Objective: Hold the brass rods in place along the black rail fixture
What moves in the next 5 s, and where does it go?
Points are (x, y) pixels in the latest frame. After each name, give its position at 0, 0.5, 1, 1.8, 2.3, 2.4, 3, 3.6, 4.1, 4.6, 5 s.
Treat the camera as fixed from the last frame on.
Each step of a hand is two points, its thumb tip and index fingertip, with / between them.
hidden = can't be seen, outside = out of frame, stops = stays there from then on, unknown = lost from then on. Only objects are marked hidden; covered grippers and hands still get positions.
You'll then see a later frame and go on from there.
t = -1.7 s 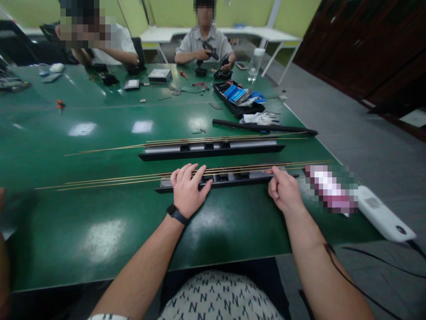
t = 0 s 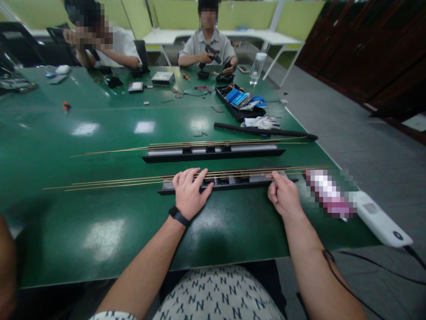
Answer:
long thin brass rod: (191, 180) (191, 180) (191, 180) (192, 180) (192, 180) (193, 180) (209, 178) (219, 177) (221, 177) (229, 176) (234, 176)
right hand: (272, 171)/(267, 176) (272, 171)/(268, 176) (272, 171)/(267, 176) (273, 172)/(268, 176) (274, 171)/(269, 176) (275, 171)/(270, 176) (294, 168)/(291, 176) (297, 168)/(294, 174) (292, 169)/(291, 176) (301, 170)/(299, 174) (305, 171)/(303, 174)

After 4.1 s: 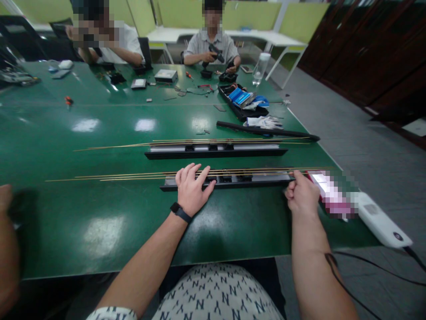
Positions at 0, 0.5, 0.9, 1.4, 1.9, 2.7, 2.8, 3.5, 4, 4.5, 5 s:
long thin brass rod: (222, 175) (230, 174) (236, 175) (233, 174) (239, 174) (245, 174) (245, 174) (225, 175) (215, 176) (206, 176) (199, 176)
right hand: (295, 169)/(293, 175) (303, 169)/(301, 174) (307, 171)/(305, 173) (298, 170)/(296, 173) (305, 168)/(301, 173) (304, 169)/(302, 173) (305, 169)/(303, 173) (284, 170)/(282, 174) (281, 170)/(278, 175) (276, 170)/(272, 175) (275, 170)/(272, 175)

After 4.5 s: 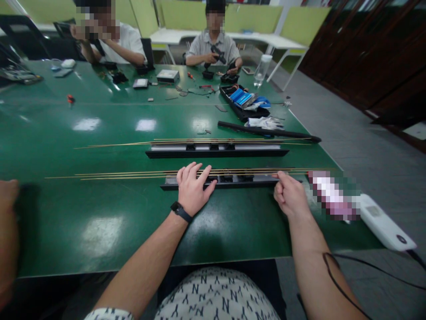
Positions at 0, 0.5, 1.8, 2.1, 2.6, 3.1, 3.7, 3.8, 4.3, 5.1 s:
long thin brass rod: (207, 176) (200, 176) (186, 176) (179, 177) (176, 177) (174, 177) (174, 178) (173, 177) (171, 177) (176, 177)
right hand: (277, 171)/(274, 176) (276, 171)/(273, 176) (276, 170)/(270, 175) (273, 171)/(269, 177) (272, 171)/(268, 176) (273, 170)/(269, 176) (268, 171)/(263, 177) stops

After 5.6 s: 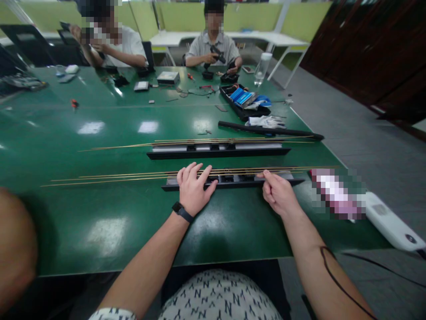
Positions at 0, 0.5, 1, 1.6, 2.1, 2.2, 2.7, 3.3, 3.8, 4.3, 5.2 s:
long thin brass rod: (175, 178) (171, 178) (168, 178) (166, 178) (182, 177) (185, 177) (189, 177) (196, 176) (200, 175) (203, 175) (213, 176)
right hand: (264, 170)/(259, 175) (264, 170)/(261, 175) (263, 170)/(259, 176) (263, 171)/(259, 176) (283, 168)/(280, 174) (287, 167)/(284, 174) (283, 167)/(282, 173) (291, 166)/(287, 174) (284, 168)/(282, 173) (284, 168)/(282, 174) (280, 169)/(279, 175)

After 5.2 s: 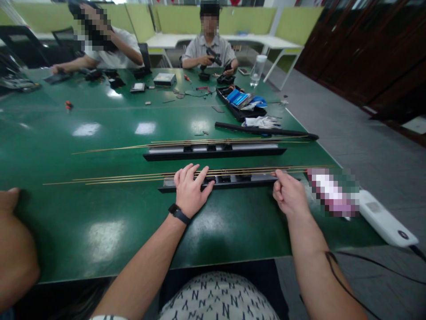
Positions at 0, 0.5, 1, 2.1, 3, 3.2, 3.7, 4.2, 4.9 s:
long thin brass rod: (210, 177) (214, 176) (219, 176) (219, 175) (209, 175) (202, 177) (200, 177) (192, 178) (186, 178)

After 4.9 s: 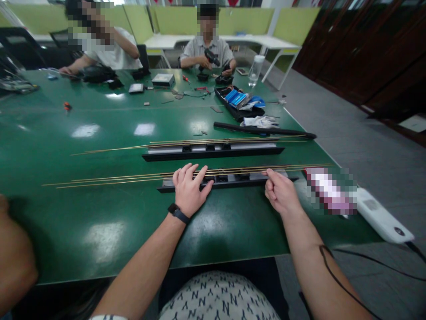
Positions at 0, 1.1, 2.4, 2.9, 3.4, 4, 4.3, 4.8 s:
long thin brass rod: (185, 178) (182, 178) (174, 179) (171, 179) (171, 179) (170, 180) (168, 180) (166, 180)

